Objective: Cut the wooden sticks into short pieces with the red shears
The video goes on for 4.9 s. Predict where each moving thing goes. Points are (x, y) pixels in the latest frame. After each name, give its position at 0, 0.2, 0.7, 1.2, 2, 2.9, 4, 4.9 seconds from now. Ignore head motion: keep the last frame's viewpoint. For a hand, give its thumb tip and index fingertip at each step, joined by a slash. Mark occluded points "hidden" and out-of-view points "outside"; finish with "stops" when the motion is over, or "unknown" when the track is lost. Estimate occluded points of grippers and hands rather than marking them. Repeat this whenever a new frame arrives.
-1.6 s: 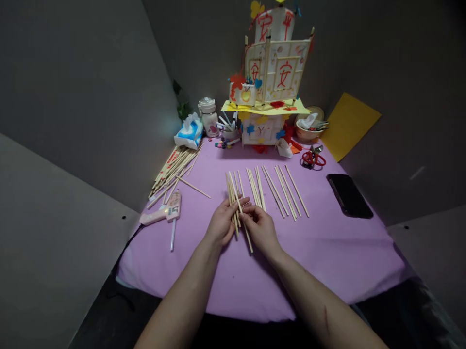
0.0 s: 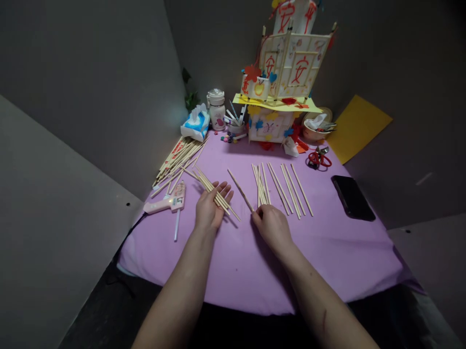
bundle of wooden sticks: (217, 196) (219, 198) (220, 198) (219, 198) (223, 197) (224, 198) (227, 198) (230, 197)
pair of wooden sticks: (258, 186) (258, 186) (258, 186) (258, 186) (258, 186) (250, 186) (230, 194) hidden
left hand: (219, 190)/(216, 184) (222, 190)/(219, 186) (222, 190)/(220, 186) (222, 190)/(220, 185) (225, 191)/(225, 187) (226, 192)/(226, 187) (230, 191)/(229, 186) (230, 193)/(230, 187)
right hand: (256, 212)/(257, 218) (258, 209)/(258, 218) (255, 209)/(256, 216) (258, 207)/(261, 213) (256, 207)/(256, 208) (267, 210)/(265, 215) (248, 224)/(244, 224) (275, 208)/(273, 210)

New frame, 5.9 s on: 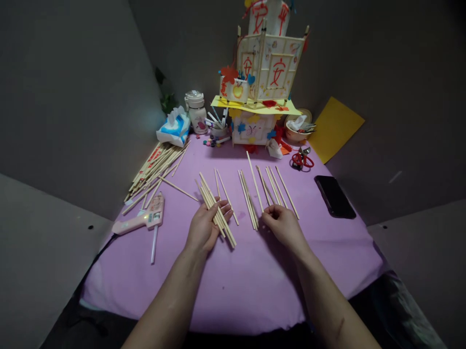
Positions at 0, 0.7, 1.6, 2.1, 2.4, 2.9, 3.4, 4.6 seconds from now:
wooden stick: (255, 182) (236, 190) (219, 208) (220, 204) hidden hidden hidden hidden
pair of wooden sticks: (248, 200) (248, 200) (248, 200) (248, 200) (248, 200) (248, 199) (249, 200) (232, 196)
right hand: (265, 217)/(263, 219) (250, 226)/(251, 227) (244, 227)/(241, 236) (241, 237)/(241, 242) (259, 220)/(256, 222) (262, 222)/(261, 221) (265, 222)/(263, 223) (265, 219)/(263, 218)

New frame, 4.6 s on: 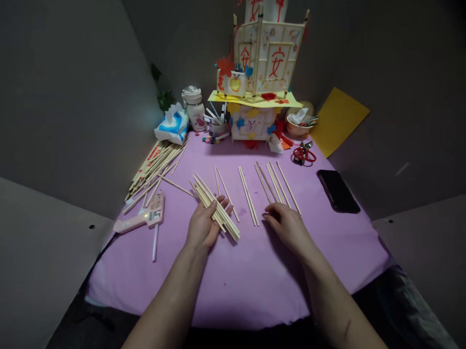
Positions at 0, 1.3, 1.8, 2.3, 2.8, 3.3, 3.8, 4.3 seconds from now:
wooden stick: (264, 190) (264, 190) (262, 183) (260, 182) (254, 180) (251, 177) (233, 192) (224, 201)
right hand: (266, 216)/(264, 214) (271, 208)/(273, 208) (274, 207)/(272, 214) (272, 205)/(267, 211) (268, 208)/(268, 213) (265, 210)/(266, 215) (253, 219)/(255, 218) (245, 228)/(247, 225)

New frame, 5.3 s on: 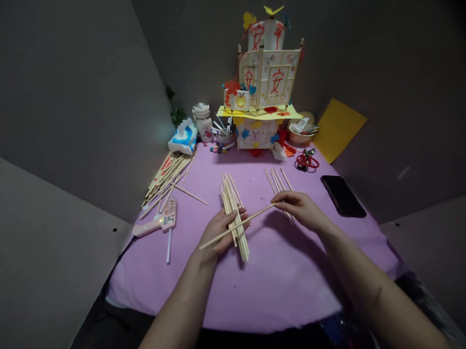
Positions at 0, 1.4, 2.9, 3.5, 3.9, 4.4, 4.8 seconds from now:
bundle of wooden sticks: (235, 221) (249, 231) (223, 209) stops
wooden stick: (237, 225) (258, 226) hidden hidden hidden hidden hidden
wooden stick: (273, 189) (273, 189) (274, 187) (250, 198) stops
wooden stick: (280, 194) (280, 194) (280, 194) (279, 189) (274, 189) (276, 184) (279, 185)
left hand: (239, 213)/(238, 208) (259, 228)/(257, 220) (229, 206)/(224, 200) stops
right hand: (273, 205)/(271, 204) (261, 188)/(261, 185) (283, 206)/(283, 210) (284, 207)/(288, 210) (286, 208)/(285, 212) (280, 200)/(280, 206) (282, 199)/(282, 205)

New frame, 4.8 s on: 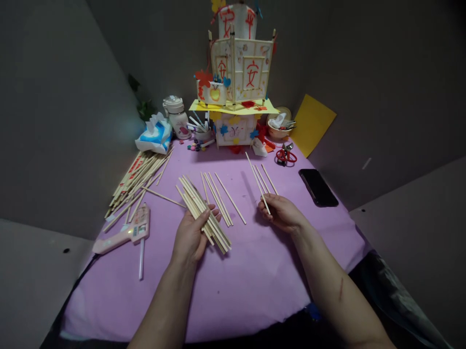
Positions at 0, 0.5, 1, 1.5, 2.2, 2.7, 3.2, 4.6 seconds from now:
wooden stick: (258, 183) (256, 185) (253, 184) (238, 195) stops
wooden stick: (263, 183) (263, 183) (263, 183) (264, 188) (256, 183) (256, 178) (249, 186) (250, 190)
right hand: (263, 197)/(263, 202) (262, 198)/(263, 204) (258, 199)/(257, 205) (275, 198)/(273, 200) (275, 203)/(274, 207) (273, 200)/(270, 205) (267, 203)/(267, 206) (277, 200)/(278, 206)

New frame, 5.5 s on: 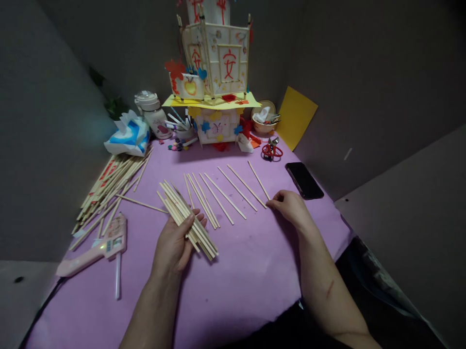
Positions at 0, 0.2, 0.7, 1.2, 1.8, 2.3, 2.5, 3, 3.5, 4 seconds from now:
bundle of wooden sticks: (188, 220) (188, 220) (188, 221) (187, 222) (223, 238) (227, 239) (228, 239) (229, 241) (231, 244) (235, 263)
wooden stick: (259, 181) (256, 181) (254, 174) (246, 178) (251, 183) stops
left hand: (194, 216)/(190, 210) (195, 217)/(190, 210) (194, 217)/(190, 211) (196, 216)/(189, 211) (234, 233)/(231, 222) (237, 235)/(232, 223) (236, 234)/(233, 223) (239, 237)/(235, 227) (243, 243)/(243, 237) (243, 289)/(245, 258)
right hand: (272, 200)/(275, 203) (272, 199)/(274, 204) (270, 195)/(269, 200) (254, 196)/(256, 198) (223, 212)/(230, 219) (225, 215)/(226, 217) (227, 215)/(226, 217) (224, 217)/(224, 217) (220, 224)/(217, 219) (218, 309)/(203, 292)

